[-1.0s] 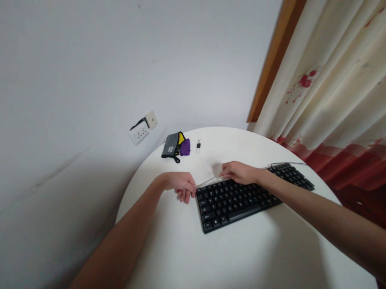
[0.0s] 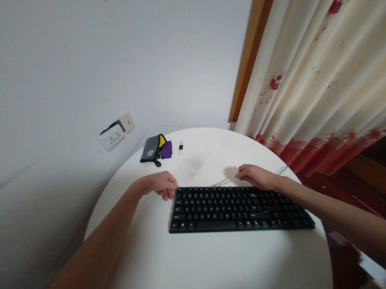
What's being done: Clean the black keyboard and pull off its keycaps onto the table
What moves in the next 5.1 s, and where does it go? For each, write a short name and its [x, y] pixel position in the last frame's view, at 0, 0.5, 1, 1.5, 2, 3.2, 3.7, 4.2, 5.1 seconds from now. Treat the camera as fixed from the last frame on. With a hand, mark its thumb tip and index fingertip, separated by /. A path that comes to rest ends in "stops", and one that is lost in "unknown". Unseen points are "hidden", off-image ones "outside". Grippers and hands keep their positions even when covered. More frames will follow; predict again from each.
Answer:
white toothbrush with dark bristles: [228, 181] [267, 181] [304, 184] [331, 200] [338, 239] [288, 210] [258, 179] [265, 156] [262, 149]
left hand: [174, 191]/[174, 195] [176, 190]/[174, 194] [177, 189]/[173, 193] [178, 188]/[174, 193] [180, 189]/[176, 193] [186, 180]/[179, 185] [183, 168]/[182, 173] stops
right hand: [240, 179]/[239, 185] [277, 180]/[273, 184] [315, 180]/[309, 183] [335, 209]/[326, 212] [343, 248]/[328, 253] [293, 220]/[282, 207] [260, 190]/[255, 183] [267, 164]/[263, 163] [264, 152]/[264, 154]

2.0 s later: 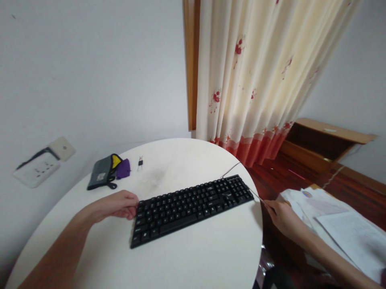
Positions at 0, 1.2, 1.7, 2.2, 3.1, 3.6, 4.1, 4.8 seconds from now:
white toothbrush with dark bristles: [260, 198] [226, 189] [204, 174] [212, 156] [217, 151] stops
left hand: [141, 206]/[138, 212] [146, 195]/[141, 202] [142, 185]/[143, 190] [145, 183]/[145, 188] [145, 184]/[146, 189] [140, 182]/[143, 187] [140, 197]/[139, 207] [129, 174]/[127, 171]
right hand: [266, 204]/[262, 212] [232, 196]/[228, 190] [208, 181]/[207, 178] [215, 161]/[214, 161] [220, 153]/[220, 154] [221, 159]/[223, 158] unknown

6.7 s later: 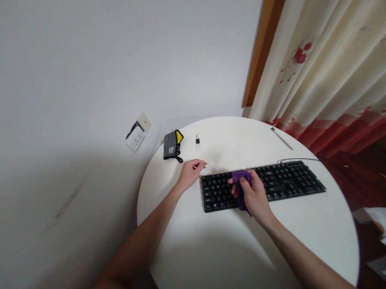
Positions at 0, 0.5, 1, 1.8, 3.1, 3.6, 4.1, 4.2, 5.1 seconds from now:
purple cleaning cloth: [242, 189] [238, 179] [239, 174] [221, 178] [220, 177] [219, 177] [220, 180] [220, 180] [211, 188]
left hand: [204, 162]/[207, 165] [203, 163]/[206, 166] [204, 165]/[207, 167] [208, 173]/[208, 175] [203, 164]/[205, 176] stops
right hand: [241, 175]/[240, 177] [237, 178]/[235, 177] [240, 174]/[238, 172] [213, 183]/[206, 182] [210, 185]/[203, 183] [210, 186]/[202, 184] [209, 188]/[203, 188] [209, 189]/[203, 188] [217, 189]/[207, 184]

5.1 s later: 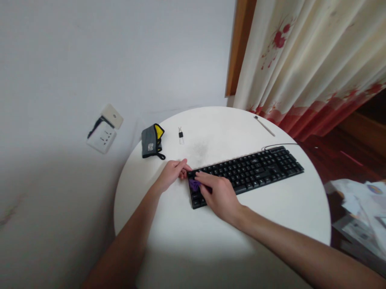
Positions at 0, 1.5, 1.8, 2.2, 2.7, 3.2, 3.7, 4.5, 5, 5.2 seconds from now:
purple cleaning cloth: [196, 185] [209, 162] [212, 170] [208, 191] [204, 188] [207, 183] [198, 203] [213, 180] [212, 195] [225, 177]
right hand: [203, 185]/[192, 181] [212, 163]/[205, 158] [203, 177]/[195, 176] [198, 210]/[188, 206] [209, 183]/[197, 177] [196, 199]/[187, 195] [203, 204]/[189, 198] [204, 196]/[193, 191] [210, 207]/[197, 200] [232, 173]/[223, 164]

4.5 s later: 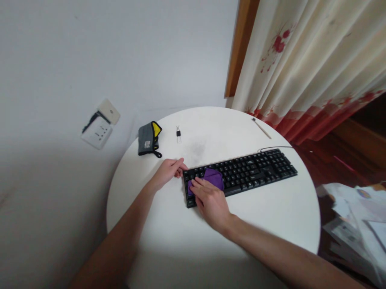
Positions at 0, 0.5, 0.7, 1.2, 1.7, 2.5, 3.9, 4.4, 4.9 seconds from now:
purple cleaning cloth: [209, 180] [207, 195] [221, 177] [222, 175] [199, 205] [225, 189] [225, 180] [228, 180] [222, 179]
right hand: [199, 195]/[188, 190] [204, 206]/[192, 199] [227, 173]/[219, 164] [212, 185]/[201, 179] [206, 205]/[195, 196] [218, 205]/[205, 197] [231, 191]/[229, 175] [237, 195]/[232, 194] [221, 186]/[221, 177]

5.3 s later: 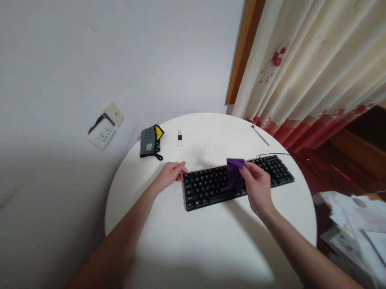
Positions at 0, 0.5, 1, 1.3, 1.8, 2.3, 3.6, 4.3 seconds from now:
purple cleaning cloth: [234, 173] [242, 166] [231, 169] [224, 164] [212, 204] [251, 156] [221, 171] [269, 155]
left hand: [186, 163]/[188, 174] [190, 164]/[194, 162] [188, 164]/[194, 163] [186, 162]/[192, 163] [187, 162]/[192, 164] [187, 162]/[191, 165] [186, 163]/[189, 166] [187, 164]/[188, 167]
right hand: [240, 167]/[236, 164] [251, 166]/[248, 161] [242, 157]/[236, 154] [230, 168]/[225, 161] [207, 214]/[195, 208] [253, 159]/[251, 154] [210, 174]/[202, 168] [274, 149]/[270, 144]

